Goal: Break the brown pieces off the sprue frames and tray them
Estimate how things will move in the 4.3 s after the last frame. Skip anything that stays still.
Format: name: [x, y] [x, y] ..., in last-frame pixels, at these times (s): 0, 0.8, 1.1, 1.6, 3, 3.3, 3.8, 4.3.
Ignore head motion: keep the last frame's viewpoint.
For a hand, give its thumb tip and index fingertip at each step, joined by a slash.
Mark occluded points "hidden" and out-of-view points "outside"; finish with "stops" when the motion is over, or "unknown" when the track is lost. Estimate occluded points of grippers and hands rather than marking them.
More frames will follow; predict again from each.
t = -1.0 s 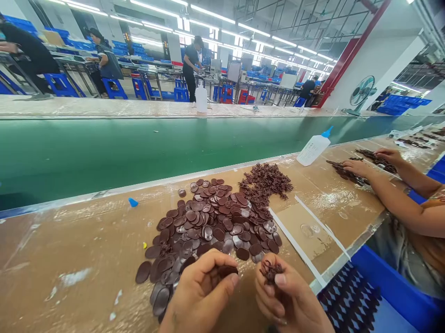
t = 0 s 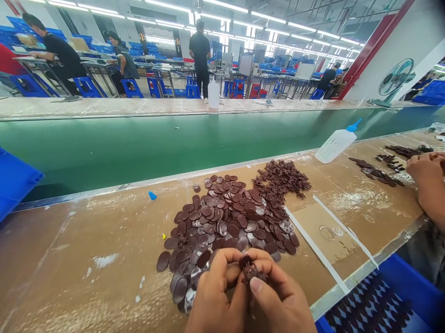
brown oval plastic base: [245, 262] [245, 271] [249, 274] stops
left hand: [252, 269]/[245, 264] [243, 276]/[248, 264] [250, 291]/[252, 265] stops
right hand: [255, 278]/[249, 280] [254, 276]/[250, 264] [258, 278]/[253, 264] [258, 276]/[254, 269] [258, 274]/[253, 263] [258, 273]/[254, 264] [258, 274]/[252, 256] [259, 276]/[253, 257]

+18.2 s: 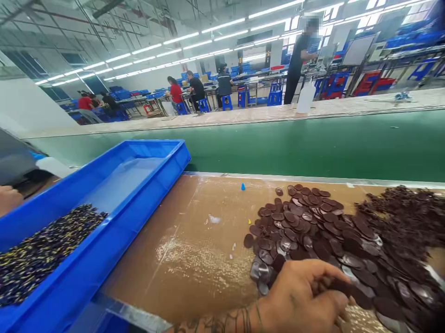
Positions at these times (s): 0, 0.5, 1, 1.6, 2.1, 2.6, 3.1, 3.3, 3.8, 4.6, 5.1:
brown oval plastic base: [341, 288] [327, 269] [323, 269] [321, 272] [325, 275] [323, 277] [321, 274] [321, 277] [323, 277] [325, 282] [325, 281]
small brown plastic figure: hidden [352, 291] [339, 286] [336, 280] [338, 283] [334, 281] [333, 277] [333, 280] [335, 279] [336, 283] [336, 282]
left hand: [353, 308]/[355, 287] [338, 279]/[330, 264] [329, 282]/[337, 271] [321, 280]/[326, 256] [318, 280]/[328, 256] [318, 281]/[328, 260] [321, 280]/[324, 257] [324, 283]/[328, 261] [325, 285]/[329, 260] [329, 289]/[334, 265] [327, 291]/[333, 267]

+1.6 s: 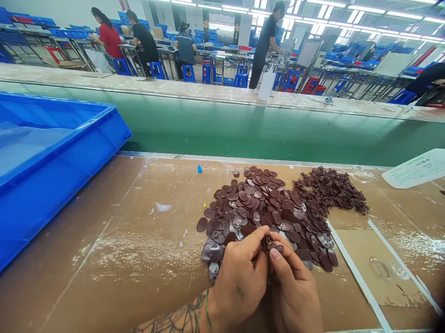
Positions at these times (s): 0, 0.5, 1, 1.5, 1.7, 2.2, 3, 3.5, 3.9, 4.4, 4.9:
brown oval plastic base: [265, 241] [267, 245] [266, 246] [264, 244] [264, 246] [266, 246] [267, 249] stops
left hand: [264, 249]/[269, 227] [262, 250]/[271, 227] [262, 250]/[271, 230] [264, 249]/[268, 228] [266, 251]/[271, 231] [266, 252]/[271, 231] [269, 255]/[275, 234] [268, 257]/[274, 236] [268, 255]/[276, 236] stops

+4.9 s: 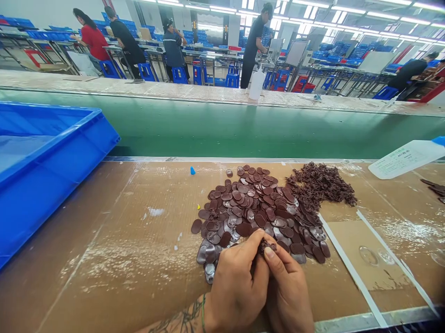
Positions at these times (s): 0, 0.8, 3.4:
small brown plastic figure: [269, 246] [269, 244] outside
right hand: [267, 249]/[260, 239] [267, 248]/[260, 238] outside

